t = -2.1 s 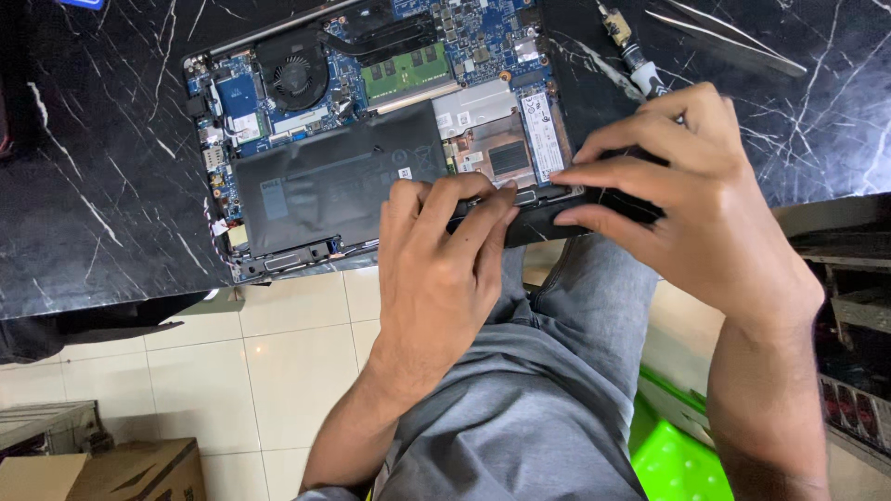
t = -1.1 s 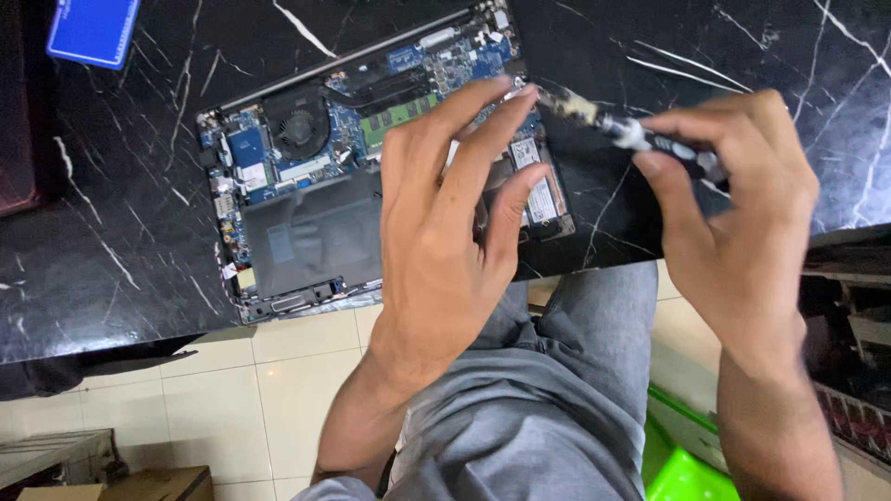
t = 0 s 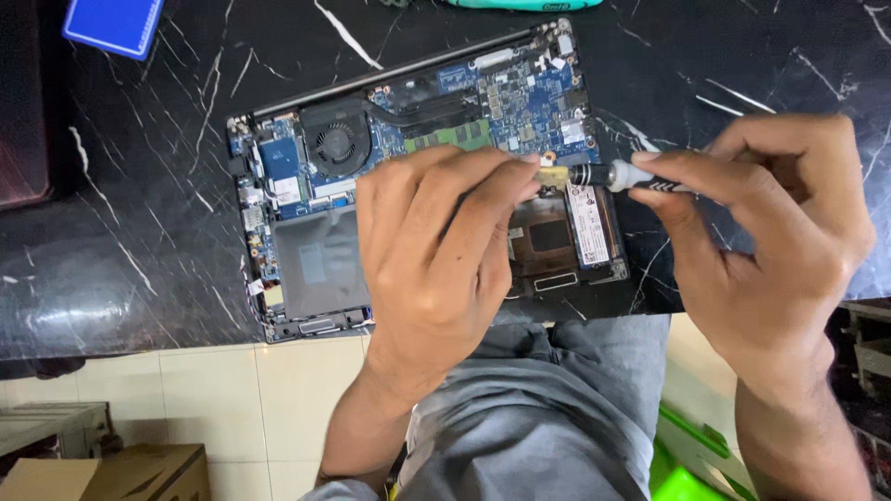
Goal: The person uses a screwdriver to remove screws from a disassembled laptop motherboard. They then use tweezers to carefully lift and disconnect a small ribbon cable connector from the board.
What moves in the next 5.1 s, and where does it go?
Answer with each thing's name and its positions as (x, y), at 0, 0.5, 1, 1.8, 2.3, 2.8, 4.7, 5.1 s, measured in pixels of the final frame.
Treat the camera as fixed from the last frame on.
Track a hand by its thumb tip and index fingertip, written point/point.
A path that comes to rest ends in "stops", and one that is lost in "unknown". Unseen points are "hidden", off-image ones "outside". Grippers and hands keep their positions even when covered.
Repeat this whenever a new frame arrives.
black and white precision screwdriver: (629, 177) (648, 181) (680, 217) (660, 214) (651, 224) (714, 176) (726, 220) (650, 243)
left hand: (523, 168)/(533, 169) (491, 168)/(498, 161) (516, 217)/(505, 208) (525, 220)/(513, 206) (529, 244)/(506, 200) (565, 289)/(560, 270) (547, 299)/(511, 275) (531, 288)/(524, 283)
right hand: (644, 175)/(656, 152) (660, 174)/(673, 156) (679, 209)/(707, 201) (661, 200)/(686, 193) (652, 213)/(673, 194) (728, 178)/(760, 165) (786, 177)/(728, 196) (670, 225)/(685, 186)

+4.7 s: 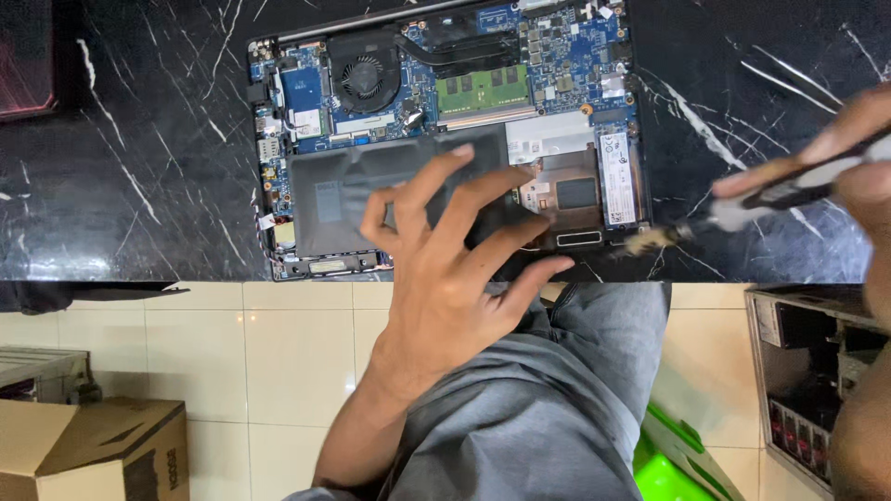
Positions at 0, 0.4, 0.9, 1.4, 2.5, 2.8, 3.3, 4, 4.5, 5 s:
black and white precision screwdriver: (745, 207) (697, 199) (760, 172) (772, 175) (695, 194) (669, 194) (649, 226) (632, 242) (703, 209) (707, 212)
left hand: (579, 253)/(543, 226) (563, 241)/(555, 237) (602, 236)/(583, 229) (606, 226)/(598, 239) (586, 254)/(554, 229) (583, 257)/(549, 237) (576, 259)/(547, 234) (566, 263)/(540, 236) (551, 252)/(533, 228) (528, 224)/(529, 230)
right hand: (812, 167)/(749, 186) (715, 186)/(739, 142) (846, 133)/(791, 139) outside/(840, 134) (698, 190)/(768, 137) (670, 211)/(710, 132) (639, 263)/(651, 187) (609, 284)/(588, 217) (738, 198)/(787, 145) (800, 212)/(782, 170)

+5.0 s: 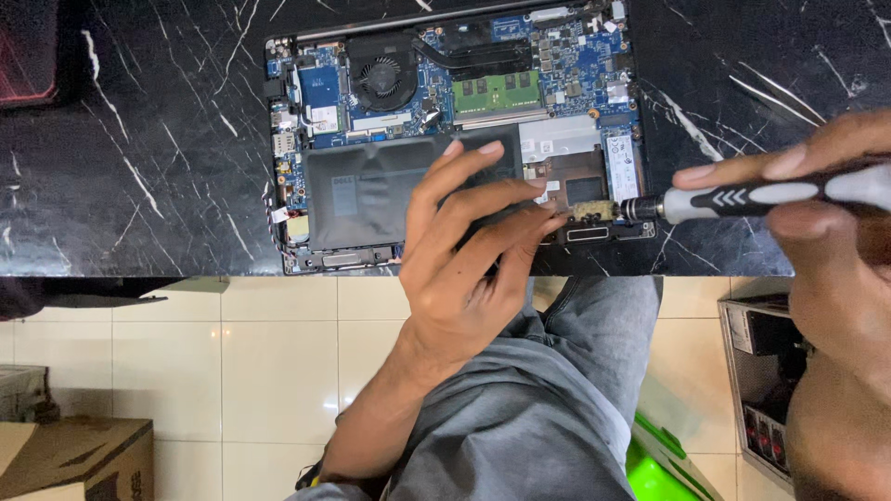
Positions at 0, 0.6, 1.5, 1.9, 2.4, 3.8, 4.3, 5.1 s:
black and white precision screwdriver: (713, 202) (700, 201) (673, 198) (648, 202) (639, 206) (619, 205) (610, 202) (630, 214)
left hand: (550, 210)/(551, 216) (556, 234)/(551, 239) (579, 254)/(548, 231) (575, 245)/(545, 236) (575, 247)/(549, 228) (567, 259)/(548, 233) stops
right hand: (799, 196)/(777, 165) (743, 191)/(735, 152) (632, 219)/(629, 180) (605, 219)/(610, 185) (604, 237)/(598, 192) (555, 226)/(623, 183) (572, 239)/(616, 169) (560, 239)/(653, 184)

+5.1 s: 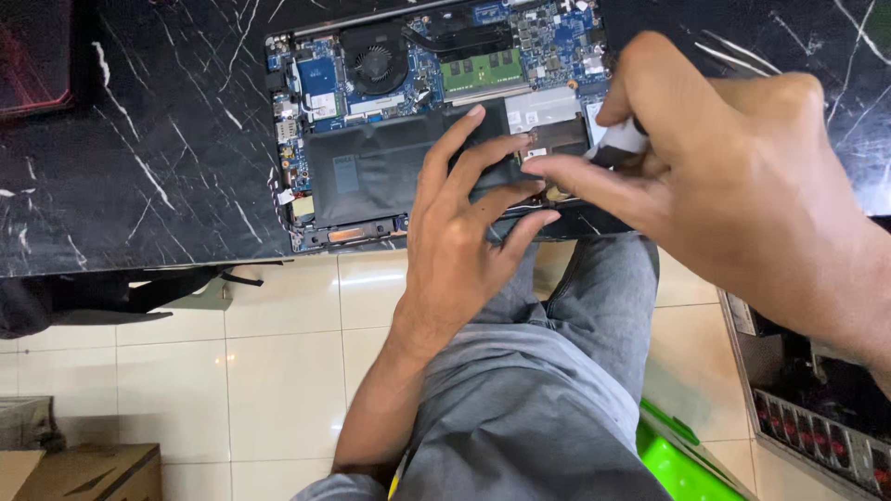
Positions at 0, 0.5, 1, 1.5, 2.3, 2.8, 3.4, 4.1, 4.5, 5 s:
black and white precision screwdriver: (607, 153) (598, 146) (590, 159) (595, 147) (611, 164) (607, 158) (594, 172) (601, 144) (596, 154) (607, 144)
left hand: (558, 211)/(537, 187) (559, 211)/(537, 190) (556, 212)/(538, 190) (561, 213)/(540, 190) (557, 210)/(539, 208) (556, 211)/(541, 191) (553, 208)/(539, 201) (556, 210)/(547, 193) stops
right hand: (547, 186)/(625, 122) (579, 176)/(587, 127) (542, 174)/(602, 139) (571, 178)/(588, 124) (578, 183)/(601, 156) (566, 189)/(581, 156) (538, 185)/(614, 165) (586, 174)/(606, 125) (545, 176)/(609, 131) (558, 184)/(610, 125)

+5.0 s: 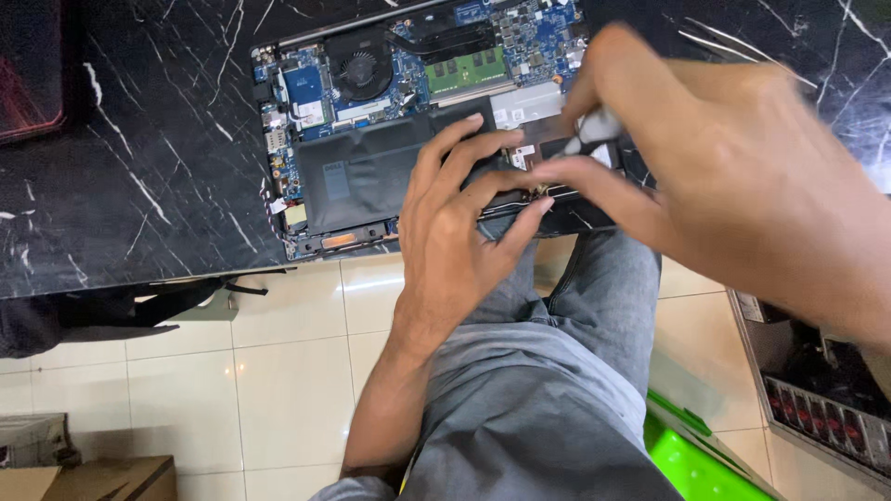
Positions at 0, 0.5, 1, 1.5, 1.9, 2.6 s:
black and white precision screwdriver: (585, 136) (580, 154) (552, 190) (564, 166) (570, 148) (582, 137)
right hand: (539, 179)/(587, 117) (571, 178)/(569, 142) (559, 218)/(538, 191) (551, 194)/(554, 157) (536, 177)/(559, 131) (549, 165)/(573, 131)

